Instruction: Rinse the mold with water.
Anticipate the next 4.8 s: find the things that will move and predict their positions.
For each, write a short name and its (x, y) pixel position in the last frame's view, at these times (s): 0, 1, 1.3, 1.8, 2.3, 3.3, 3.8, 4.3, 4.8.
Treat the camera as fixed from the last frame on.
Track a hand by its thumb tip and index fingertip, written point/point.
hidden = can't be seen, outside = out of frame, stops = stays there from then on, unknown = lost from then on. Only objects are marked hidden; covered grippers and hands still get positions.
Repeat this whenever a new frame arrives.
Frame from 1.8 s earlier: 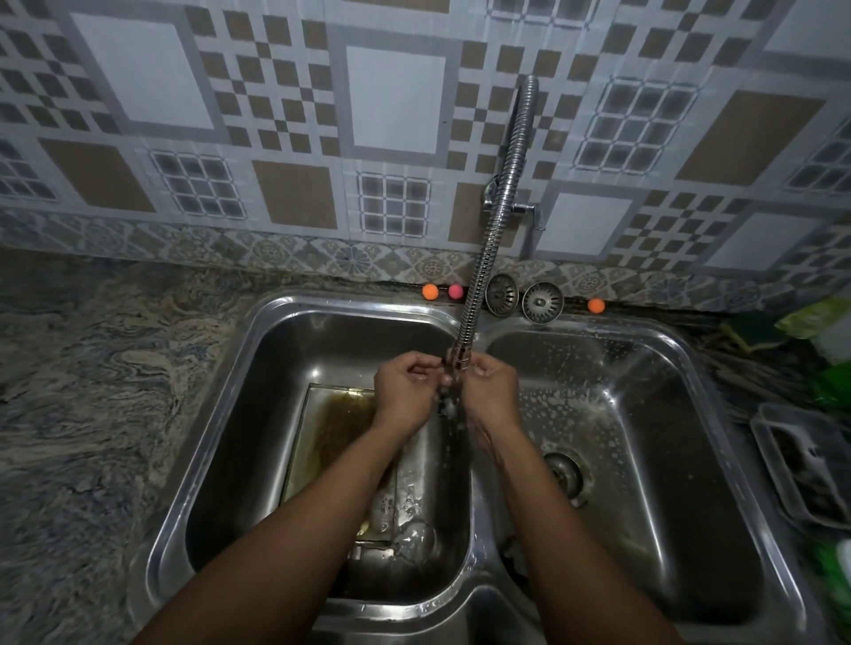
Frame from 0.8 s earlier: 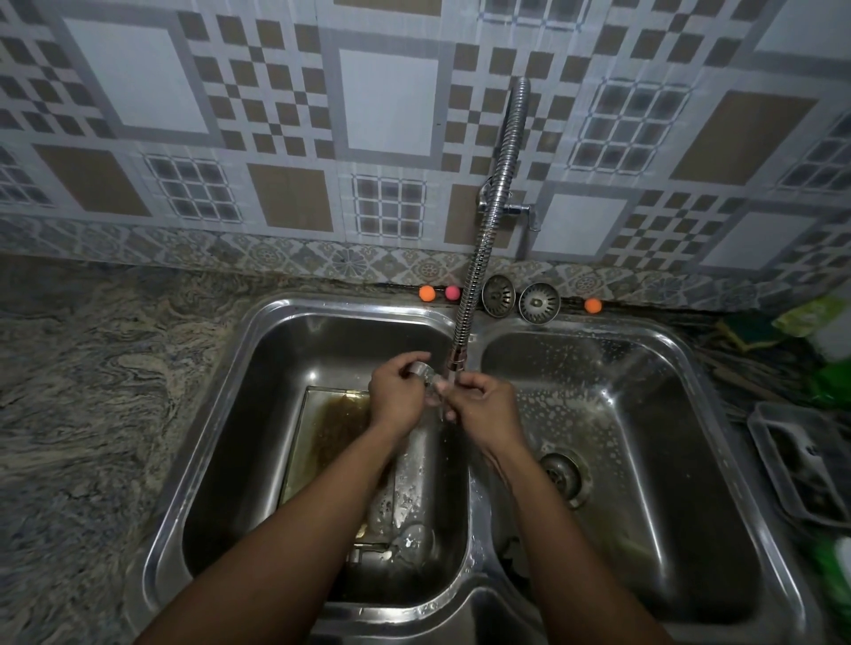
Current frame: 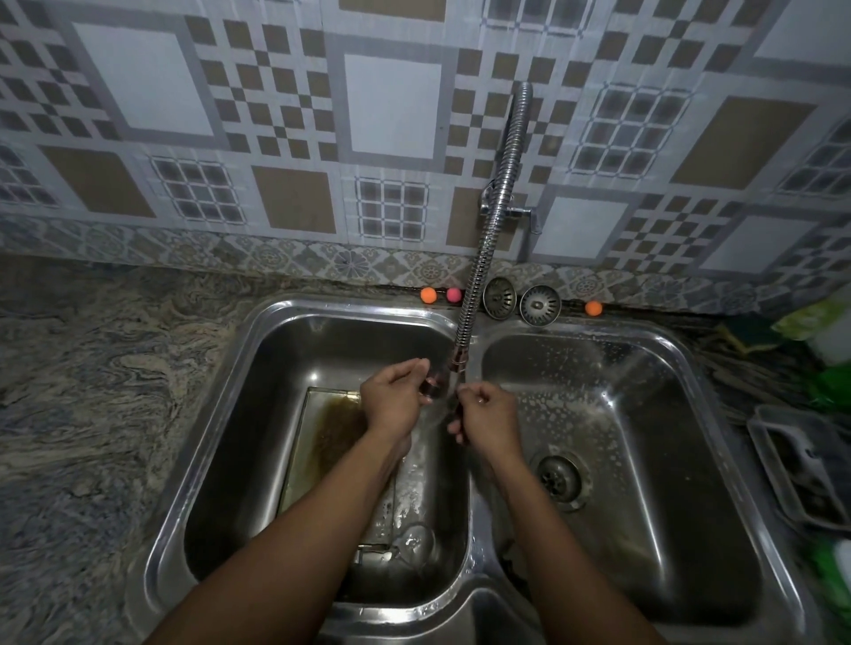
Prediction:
metal cookie cutter mold: (439, 386) (453, 392) (538, 431) (575, 523) (564, 553) (545, 534) (545, 534) hidden hidden
rounded metal cookie cutter mold: (414, 545) (414, 545) (414, 545) (414, 545) (414, 545) (411, 540) (410, 537) (434, 395) (450, 389)
left hand: (427, 366)/(424, 364) (454, 368)/(461, 362) (527, 416)/(534, 413) (562, 534)/(568, 528) (557, 532)/(550, 531) (401, 514)/(393, 502) (397, 518)/(391, 498) (415, 396)/(416, 399) (443, 369)/(451, 360)
right hand: (463, 386)/(457, 394) (462, 370)/(443, 376) (543, 417)/(530, 425) (578, 524)/(575, 521) (567, 565)/(562, 547) (411, 518)/(422, 517) (412, 539)/(423, 524) (455, 393)/(442, 392) (459, 381)/(460, 373)

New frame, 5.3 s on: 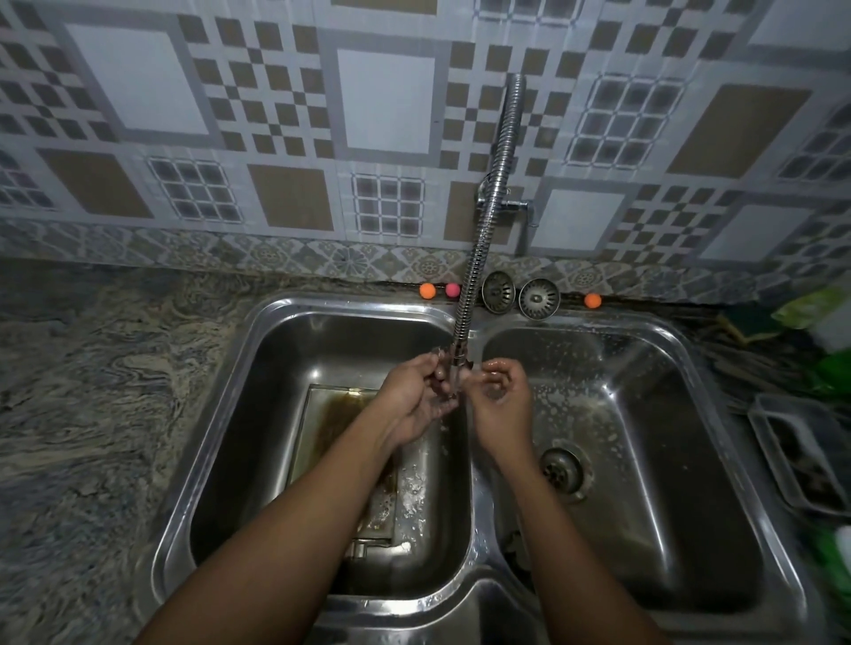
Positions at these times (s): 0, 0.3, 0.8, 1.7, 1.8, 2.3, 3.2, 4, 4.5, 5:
rounded metal cookie cutter mold: (447, 376) (438, 380) (450, 383) (456, 375) (451, 378) (447, 368) (438, 365) (439, 377) (457, 377) (619, 519)
left hand: (434, 358)/(450, 363) (419, 344)/(449, 375) (454, 367)/(464, 357) (443, 349)/(457, 341) (443, 352)/(455, 346) (431, 357)/(437, 372) (433, 378)/(435, 371) (424, 353)/(424, 356) (444, 360)/(450, 349) (611, 502)/(613, 511)
right hand: (465, 374)/(481, 364) (445, 377)/(442, 365) (452, 376)/(447, 393) (476, 358)/(473, 354) (468, 368)/(464, 361) (464, 373)/(462, 375) (460, 378)/(450, 378) (449, 369)/(441, 364) (471, 368)/(463, 368) (636, 508)/(620, 511)

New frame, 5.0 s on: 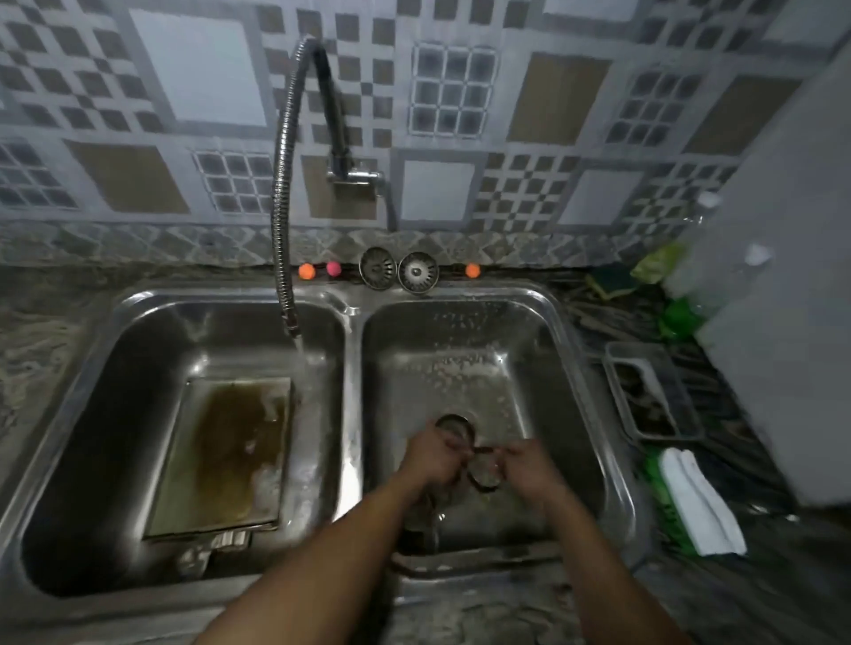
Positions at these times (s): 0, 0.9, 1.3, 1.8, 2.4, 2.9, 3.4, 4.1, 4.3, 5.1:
rounded metal cookie cutter mold: (484, 469) (478, 518) (468, 501) (468, 501) (468, 501) (468, 501) hidden hidden hidden hidden
flower-shaped metal mold: (230, 540) (230, 540) (230, 540) (227, 538) (223, 536) (254, 477) (314, 361) (304, 373) (310, 355) (305, 359)
left hand: (472, 454)/(474, 462) (470, 496)/(463, 493) (471, 461)/(468, 471) (292, 398)/(293, 416) (200, 545)/(199, 526) (238, 490)/(241, 487) (299, 334)/(306, 337) (299, 355)/(305, 349) (292, 335)/(296, 356) (302, 342)/(302, 333)
right hand: (499, 457)/(484, 462) (498, 517)/(502, 499) (496, 476)/(494, 478) (339, 412)/(328, 417) (228, 539)/(230, 532) (235, 490)/(255, 482) (319, 342)/(308, 344) (324, 333)/(315, 353) (298, 351)/(300, 337) (307, 341)/(289, 360)

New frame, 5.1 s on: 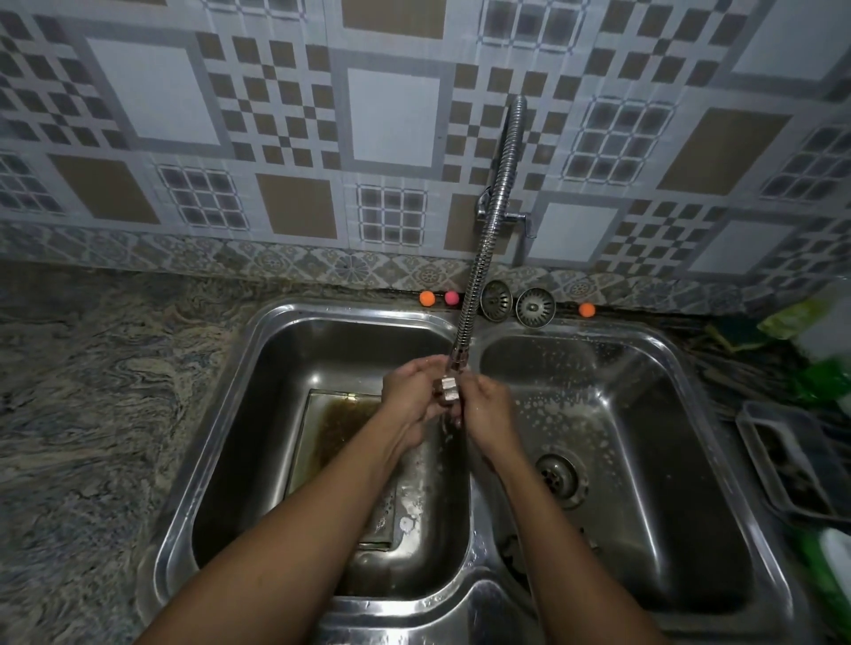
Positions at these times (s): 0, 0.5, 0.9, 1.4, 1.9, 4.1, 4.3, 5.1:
flower-shaped metal mold: (448, 388) (455, 389) (451, 388) (450, 386) (445, 391) (673, 527) (653, 531) (550, 505)
left hand: (449, 372)/(448, 363) (450, 375)/(455, 373) (444, 374)/(450, 371) (448, 361)/(454, 371) (445, 370)/(442, 372) (632, 516)/(630, 524) (605, 517)/(619, 528) (539, 496)/(527, 498)
right hand: (458, 373)/(444, 390) (473, 357)/(451, 375) (461, 370)/(454, 370) (456, 378)/(462, 403) (465, 375)/(446, 380) (663, 531)/(653, 531) (630, 527)/(628, 528) (543, 512)/(526, 511)

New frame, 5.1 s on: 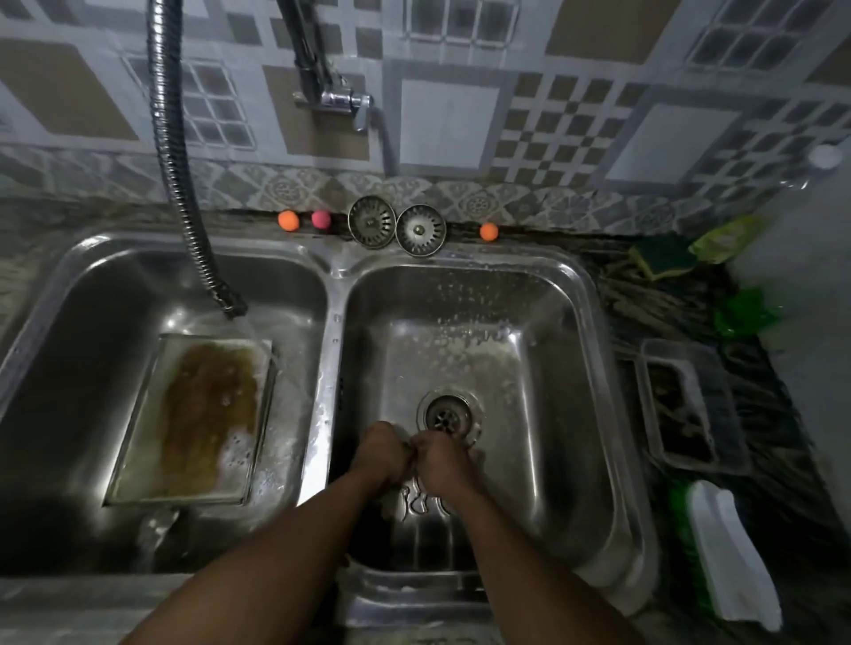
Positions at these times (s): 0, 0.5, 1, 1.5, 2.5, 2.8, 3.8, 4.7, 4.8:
flower-shaped metal mold: (411, 459) (403, 463) (395, 466) stops
gingerbread man metal mold: (157, 529) (157, 529) (157, 529) (151, 521) (268, 332) (267, 350) (250, 356) (242, 338) (246, 339)
left hand: (412, 446)/(402, 447) (305, 361)/(314, 370) (145, 493)/(138, 484) (134, 520)/(116, 522) (267, 349)/(268, 330) (275, 348)/(281, 338) (262, 327)/(269, 323) (255, 350)/(242, 341) (252, 345)/(238, 338)
right hand: (420, 460)/(407, 458) (355, 378)/(350, 364) (175, 499)/(194, 488) (142, 516)/(153, 525) (266, 361)/(269, 348) (252, 353)/(249, 359) (261, 349)/(270, 357) (243, 344)/(249, 338) (248, 356)/(247, 346)

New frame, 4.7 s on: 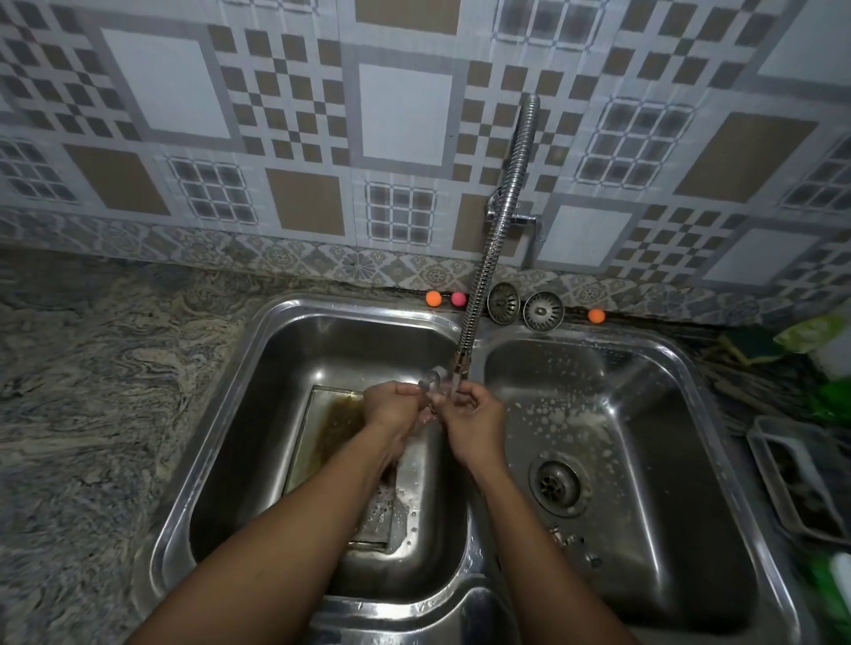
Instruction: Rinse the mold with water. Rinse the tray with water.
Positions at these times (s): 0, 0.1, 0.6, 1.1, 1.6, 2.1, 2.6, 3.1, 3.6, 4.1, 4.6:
gingerbread man metal mold: (437, 390) (438, 390) (443, 396) (448, 386) (449, 390) (534, 430) (657, 517) (648, 577) (638, 566) hidden hidden
left hand: (433, 401)/(426, 393) (427, 397)/(423, 390) (442, 382)/(451, 393) (440, 377)/(451, 374) (437, 383)/(442, 375) (528, 409)/(532, 406) (628, 508)/(641, 514) (639, 574)/(645, 592) (613, 514)/(620, 528) (430, 419)/(435, 437) (299, 471)/(291, 466)
right hand: (435, 395)/(441, 390) (434, 405)/(438, 397) (454, 395)/(438, 380) (451, 392)/(446, 389) (459, 379)/(449, 375) (533, 412)/(518, 413) (664, 519)/(653, 528) (638, 565)/(637, 562) (633, 511)/(626, 517) (466, 403)/(455, 402) (382, 468)/(390, 478)

